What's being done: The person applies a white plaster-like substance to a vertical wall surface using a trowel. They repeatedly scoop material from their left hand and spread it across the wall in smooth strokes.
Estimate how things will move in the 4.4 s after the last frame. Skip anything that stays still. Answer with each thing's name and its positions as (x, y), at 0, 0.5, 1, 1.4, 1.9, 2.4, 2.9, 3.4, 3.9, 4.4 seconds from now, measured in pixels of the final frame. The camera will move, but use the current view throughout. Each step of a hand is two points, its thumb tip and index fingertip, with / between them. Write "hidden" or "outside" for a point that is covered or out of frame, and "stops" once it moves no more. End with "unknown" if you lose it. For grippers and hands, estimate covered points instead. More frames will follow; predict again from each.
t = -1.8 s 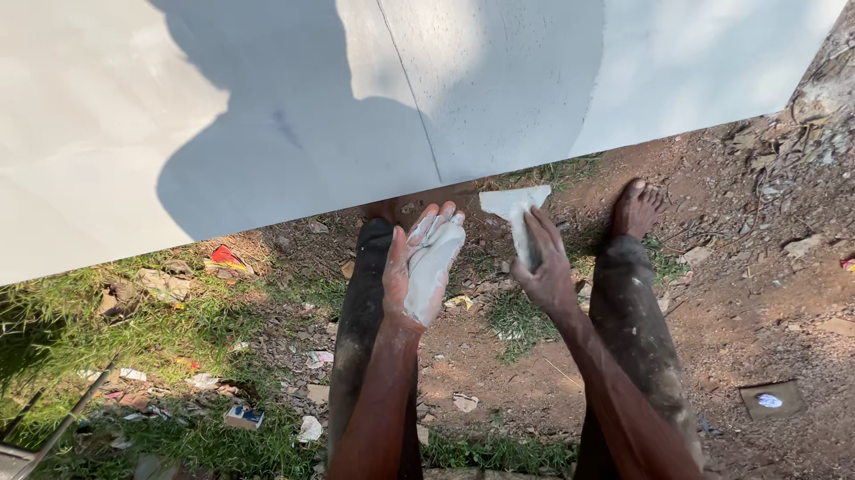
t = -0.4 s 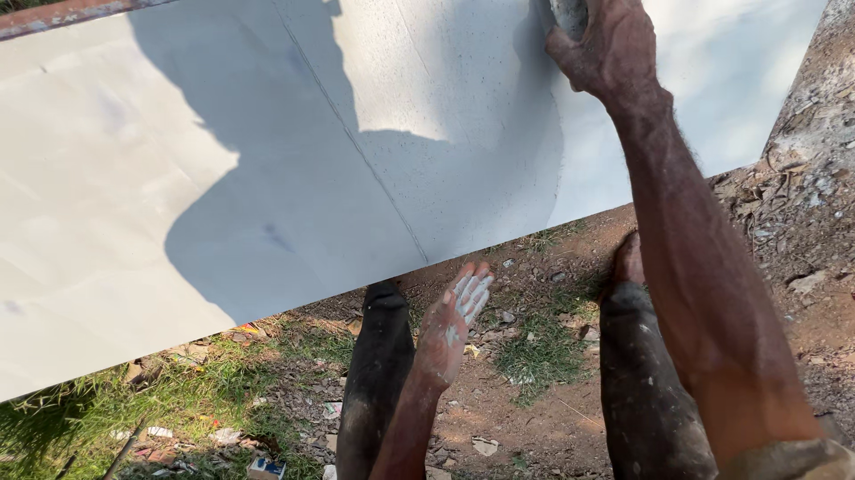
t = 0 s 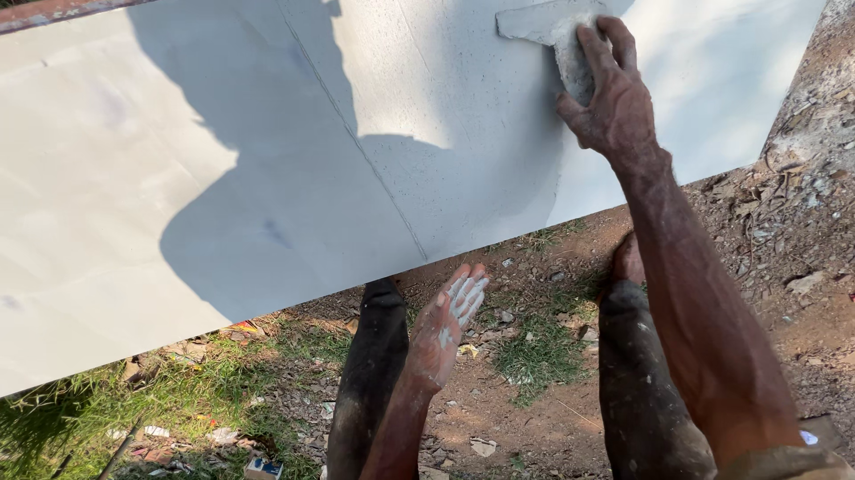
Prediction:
T-shaped putty trowel: (569, 43) (522, 249) (469, 346) (513, 310) (374, 22) (369, 32) (423, 122) (525, 310) (629, 355) outside
lump of white putty: hidden hidden (453, 338) (430, 309) (422, 311) (419, 312) (399, 339) (409, 343) (610, 292) (829, 401)
left hand: (441, 299)/(466, 267) (425, 302)/(443, 277) (430, 275)/(475, 255) (364, 275)/(423, 237) (376, 266)/(419, 241) (373, 268)/(418, 242) (354, 290)/(400, 260) (392, 303)/(409, 276) (531, 250)/(602, 203) (807, 332)/outside
right hand: (562, 96)/(587, 22) (500, 271)/(532, 234) (483, 407)/(474, 348) (526, 353)/(514, 299) (380, 78)/outside (373, 72)/outside (435, 178)/(440, 119) (531, 350)/(533, 300) (649, 434)/(646, 364) outside/(840, 316)

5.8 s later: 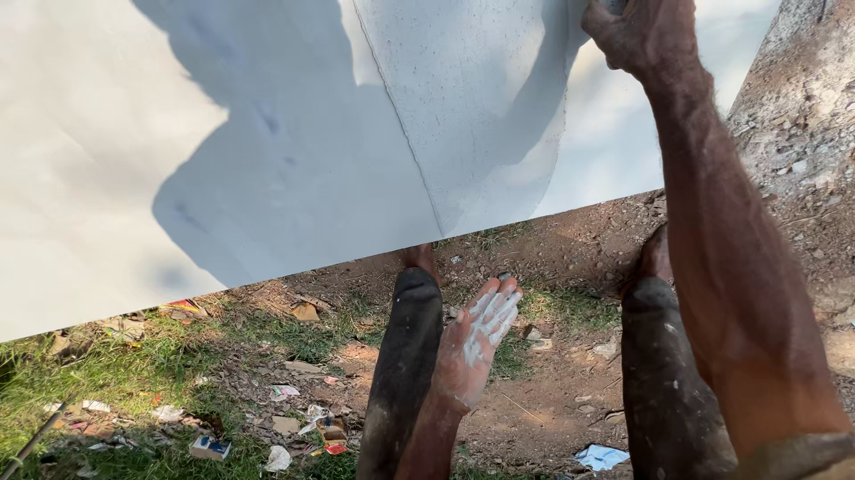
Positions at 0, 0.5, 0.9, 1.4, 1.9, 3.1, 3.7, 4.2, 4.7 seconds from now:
T-shaped putty trowel: (611, 7) (601, 63) (545, 216) (502, 324) (567, 292) outside (634, 192) (597, 157) outside
lump of white putty: hidden hidden hidden (487, 343) (453, 302) (443, 302) (465, 303) (472, 303) (448, 305)
left hand: (460, 314)/(495, 283) (461, 314)/(495, 279) (442, 315)/(469, 283) (446, 269)/(489, 254) (384, 283)/(433, 234) (386, 258)/(438, 221) (413, 266)/(455, 227) (413, 260)/(467, 228) (390, 262)/(442, 229)
right hand: outside/(590, 2) (588, 118)/(613, 52) (510, 238)/(551, 197) (519, 375)/(512, 317) (575, 344)/(564, 290) (337, 65)/outside (650, 237)/(634, 209) (600, 189)/(597, 157) (402, 25)/outside

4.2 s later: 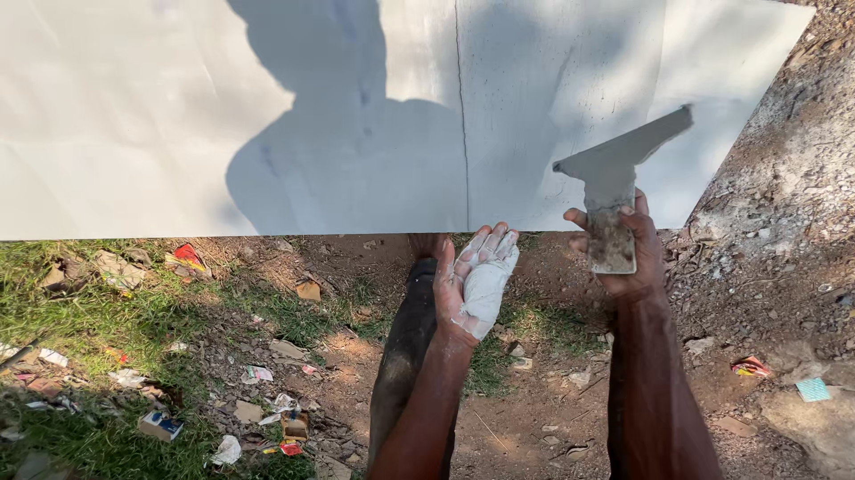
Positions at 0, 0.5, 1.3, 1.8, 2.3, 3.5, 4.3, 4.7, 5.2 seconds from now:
T-shaped putty trowel: (612, 184) (489, 21) (502, 159) (575, 306) (608, 326) (680, 82) (669, 84) (619, 208) (576, 280)
lump of white putty: (485, 291) (465, 287) (438, 300) (467, 302) (586, 293) hidden hidden hidden hidden
left hand: (443, 242)/(490, 227) (423, 240)/(470, 223) (394, 253)/(444, 232) (454, 261)/(482, 250) (538, 245)/(584, 215) (525, 295)/(543, 284) (526, 285)/(543, 274) (526, 296)/(541, 280) (477, 275)/(486, 270)
right hand: (611, 209)/(611, 186) (476, 49)/outside (495, 203)/(513, 162) (601, 344)/(568, 309) (616, 392)/(625, 325) (668, 98)/(683, 74) (649, 102)/(669, 67) (595, 233)/(630, 196) (561, 317)/(583, 270)

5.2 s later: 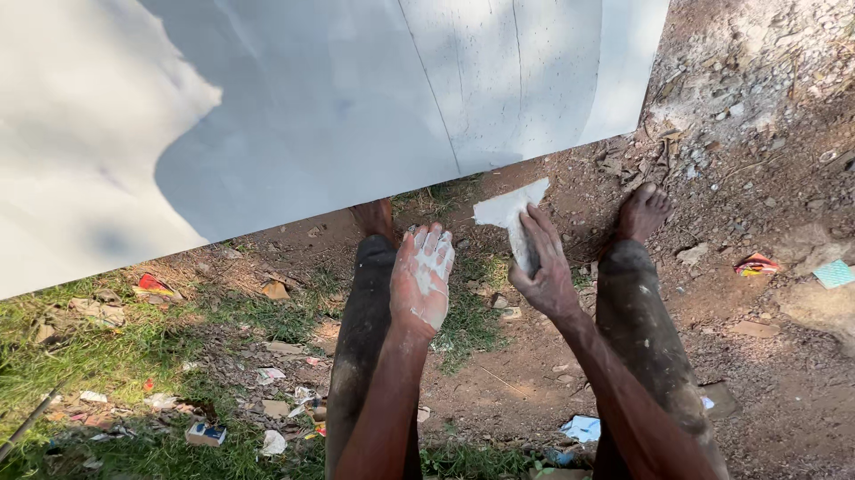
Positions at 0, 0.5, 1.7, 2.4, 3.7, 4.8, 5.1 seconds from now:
T-shaped putty trowel: (517, 220) (500, 287) outside (465, 190) (579, 229) outside outside
lump of white putty: hidden (460, 263) (405, 262) (359, 280) (433, 258) (337, 267) (338, 265)
left hand: (408, 241)/(429, 230) (401, 227)/(450, 195) (361, 211)/(406, 190) (304, 235)/(356, 203) (370, 235)/(421, 187) (277, 242)/(320, 200) (279, 244)/(322, 201)
right hand: (509, 264)/(522, 206) (508, 338)/(503, 285) outside (460, 235)/(473, 187) (600, 282)/(562, 236) outside outside

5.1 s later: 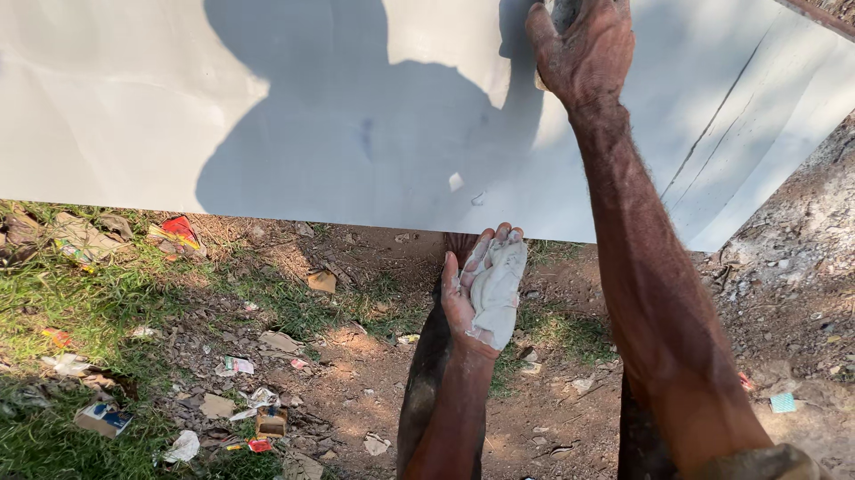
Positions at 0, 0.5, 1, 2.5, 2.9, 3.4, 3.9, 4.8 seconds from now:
T-shaped putty trowel: (562, 13) (489, 270) (675, 341) hidden (778, 123) (711, 172) (608, 271) (677, 267)
lump of white putty: (497, 292) (424, 311) (601, 336) hidden hidden hidden hidden (589, 328)
left hand: (445, 252)/(492, 226) (356, 292)/(407, 242) (577, 306)/(616, 276) (604, 309)/(592, 299) (615, 305)/(601, 295) (624, 304)/(608, 289) (585, 296)/(572, 284) (583, 269)/(595, 263)
right hand: (539, 14)/outside (484, 295)/(502, 254) (698, 385)/(652, 321) (765, 106)/(761, 114) (772, 101)/(751, 120) (685, 201)/(726, 165) (589, 292)/(626, 259) (665, 282)/(680, 247)

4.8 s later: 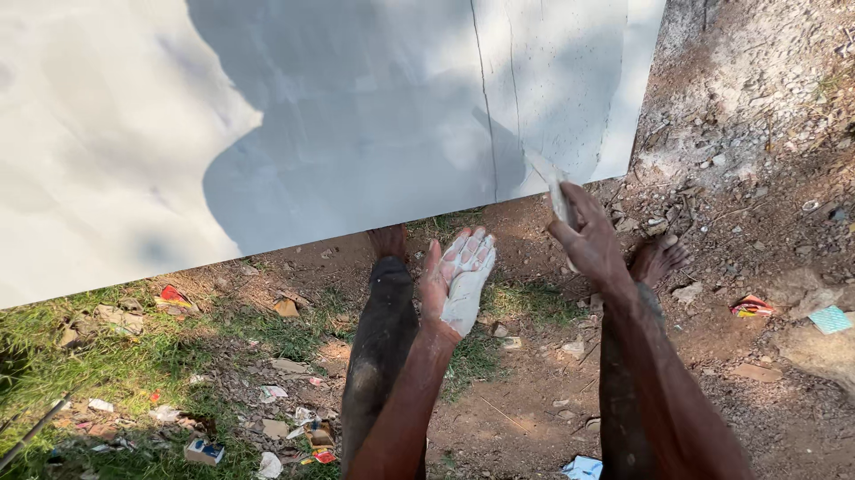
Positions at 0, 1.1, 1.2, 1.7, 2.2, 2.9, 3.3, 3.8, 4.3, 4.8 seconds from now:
T-shaped putty trowel: (560, 207) (511, 20) (519, 26) (529, 234) (679, 289) (670, 293) (696, 209) (619, 12) (622, 8) (620, 35)
lump of white putty: (465, 296) (446, 297) (439, 299) (431, 309) (542, 295) (608, 245) (489, 262) (483, 311) (478, 300) (485, 293)
left hand: (427, 243)/(469, 228) (413, 238)/(454, 224) (408, 240)/(451, 225) (400, 252)/(439, 234) (526, 221)/(594, 219) (576, 194)/(626, 170) (442, 205)/(509, 191) (450, 266)/(492, 256) (443, 257)/(487, 246) (454, 248)/(495, 237)
right hand: (546, 226)/(563, 183) (496, 25)/(511, 5) (501, 36)/(518, 19) (524, 263)/(535, 222) (701, 344)/(648, 287) (665, 351)/(658, 273) (710, 243)/(666, 198) (609, 19)/(617, 24) (603, 7)/(612, 12) (604, 82)/(641, 19)

